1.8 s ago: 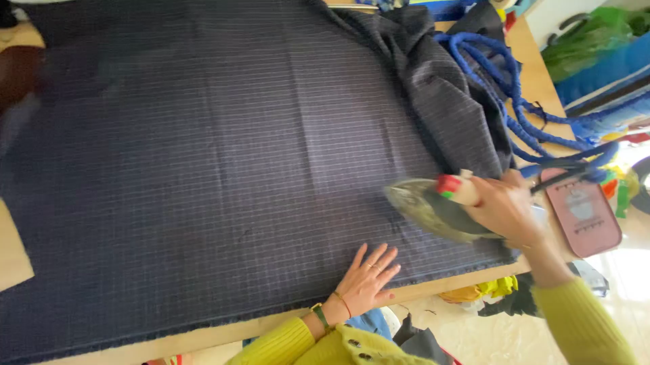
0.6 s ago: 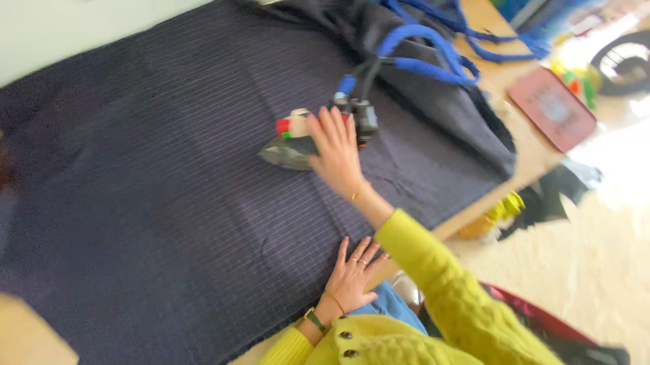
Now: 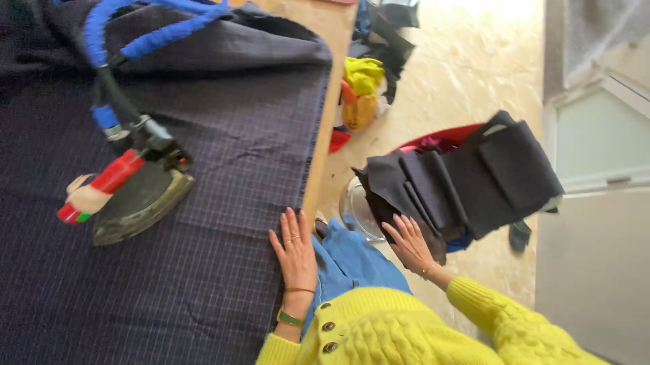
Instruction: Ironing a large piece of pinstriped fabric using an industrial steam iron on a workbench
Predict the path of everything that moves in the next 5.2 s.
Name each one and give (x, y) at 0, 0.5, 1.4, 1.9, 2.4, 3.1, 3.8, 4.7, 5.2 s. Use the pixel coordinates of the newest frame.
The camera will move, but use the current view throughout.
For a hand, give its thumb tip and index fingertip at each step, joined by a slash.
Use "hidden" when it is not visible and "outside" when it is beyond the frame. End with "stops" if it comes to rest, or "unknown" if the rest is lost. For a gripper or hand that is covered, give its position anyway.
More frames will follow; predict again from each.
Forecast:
steam iron with red handle: (132, 188) (132, 188) (132, 188) (137, 192) (141, 190) (96, 172) (151, 193) (188, 204) (155, 174)
left hand: (303, 240)/(303, 214) (304, 244)/(302, 214) (327, 293)/(336, 285) unknown
right hand: (391, 245)/(382, 222) (384, 239)/(389, 207) (273, 175)/(273, 153) (106, 220)/(78, 193) (93, 221)/(97, 185) (36, 198)/(37, 160) (111, 222)/(102, 187) (149, 233)/(160, 198) (117, 199)/(103, 169)

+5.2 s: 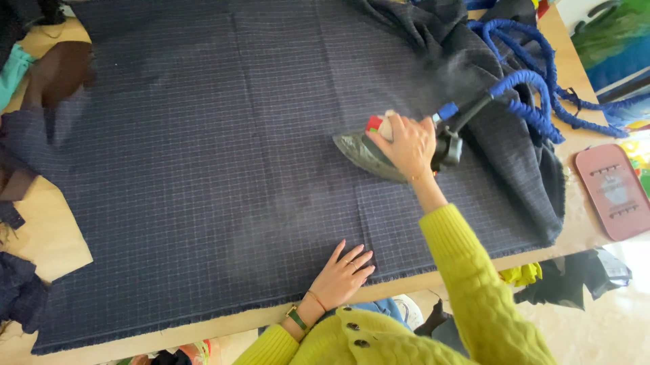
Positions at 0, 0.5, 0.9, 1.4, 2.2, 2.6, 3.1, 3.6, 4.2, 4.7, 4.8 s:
steam iron with red handle: (393, 148) (390, 162) (388, 228) (387, 213) (385, 228) (409, 251) (441, 201) (430, 245) (454, 200) (457, 175) (455, 191)
left hand: (364, 276)/(371, 270) (365, 293)/(370, 289) (368, 295)/(367, 293) (363, 287)/(355, 291) (368, 299)/(365, 296) (359, 274)/(358, 269) (365, 280)/(366, 255) (362, 270)/(361, 258) (367, 266)/(359, 255) (377, 264)/(382, 230) (376, 264)/(381, 229)
right hand: (367, 133)/(388, 116) (362, 153)/(388, 142) (356, 232)/(382, 215) (355, 214)/(387, 204) (354, 235)/(376, 204) (376, 254)/(409, 248) (420, 178)/(449, 184) (405, 238)/(435, 233) (442, 169)/(473, 164) (448, 138)/(466, 156) (444, 155)/(465, 172)

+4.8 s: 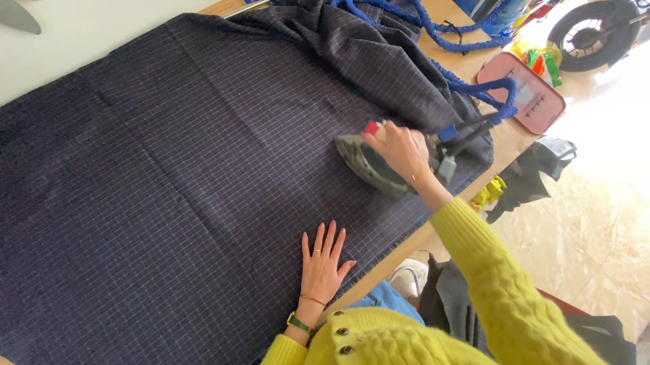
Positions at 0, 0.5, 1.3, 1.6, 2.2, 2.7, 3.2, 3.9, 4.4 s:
steam iron with red handle: (390, 162) (401, 193) (381, 151) (405, 187) (409, 191) (415, 173) (415, 180) (346, 226) (311, 207)
left hand: (355, 261)/(344, 228) (355, 260)/(345, 228) (355, 262)/(345, 230) (355, 262)/(341, 229) (356, 263)/(342, 230) (355, 263)/(343, 232) (354, 279)/(340, 247) (342, 310)/(339, 292) (348, 312)/(347, 297)
right hand: (365, 136)/(390, 141) (376, 181)/(398, 161) (355, 145)/(378, 132) (387, 200)/(401, 177) (394, 208)/(404, 181) (397, 184)/(412, 159) (395, 189)/(412, 168) (319, 234)/(331, 205) (283, 219)/(292, 184)

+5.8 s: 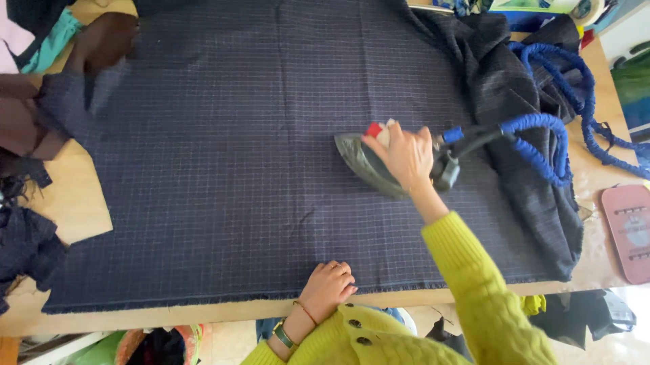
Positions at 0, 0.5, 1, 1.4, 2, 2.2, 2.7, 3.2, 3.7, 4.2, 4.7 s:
steam iron with red handle: (391, 160) (396, 140) (406, 250) (421, 273) (415, 254) (409, 218) (390, 123) (397, 98) (433, 188) (459, 137) (425, 125)
left hand: (357, 288)/(350, 286) (356, 283)/(354, 282) (362, 299)/(360, 299) (369, 306)/(366, 304) (364, 270)/(362, 266) (360, 258)/(352, 227) (366, 256)/(361, 222) (365, 256)/(361, 221) (365, 250)/(359, 215) (366, 251)/(359, 216) (343, 243)/(327, 213)
right hand: (364, 140)/(392, 127) (369, 123)/(392, 113) (378, 263)/(396, 234) (391, 297)/(419, 272) (382, 259)/(415, 241) (381, 203)/(410, 198) (370, 87)/(397, 93) (380, 57)/(402, 71) (414, 167)/(441, 156) (444, 111)/(472, 112) (407, 98)/(431, 99)

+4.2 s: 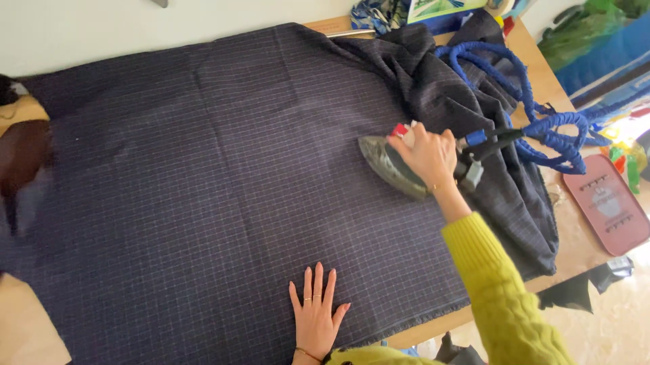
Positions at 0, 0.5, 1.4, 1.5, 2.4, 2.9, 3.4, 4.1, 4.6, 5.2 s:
steam iron with red handle: (411, 162) (368, 169) (225, 314) (223, 338) (243, 359) (244, 352) outside (237, 358) outside outside
left hand: (350, 303)/(334, 270) (326, 299)/(300, 275) (309, 362)/(290, 339) outside/(274, 361) outside outside outside outside outside outside
right hand: (390, 141)/(417, 134) (349, 137)/(374, 131) (229, 243)/(250, 213) (234, 261)/(255, 231) (267, 278)/(281, 242) (268, 275)/(284, 241) (258, 291)/(273, 259) (247, 279)/(265, 244) outside/(293, 332) outside/(296, 339)

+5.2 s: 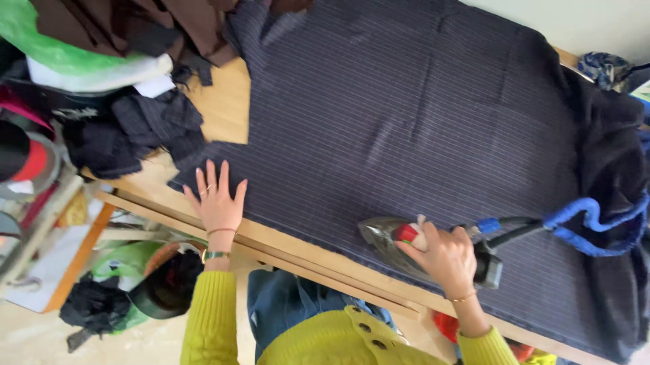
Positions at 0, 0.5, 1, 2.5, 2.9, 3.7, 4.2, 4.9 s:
steam iron with red handle: (421, 249) (401, 233) (400, 231) (369, 199) (369, 199) (369, 199) (400, 228) (408, 232)
large dark pinstriped fabric: (421, 147) (421, 147) (413, 142) (392, 123) (385, 117) (387, 125) (387, 125) (400, 131)
left hand: (245, 183)/(225, 163) (225, 167)/(213, 148) (230, 155)/(224, 151) (199, 173)/(188, 146) (197, 173)/(189, 149) (283, 184)/(270, 156) (254, 174)/(243, 154) (275, 104)/(254, 88)
right hand: (396, 246)/(425, 237) (402, 230)/(432, 235) (404, 232)/(432, 239) (286, 93)/(271, 81) (269, 109)/(259, 99) (371, 189)/(375, 162) (402, 245)/(418, 225) (401, 244)/(424, 226)

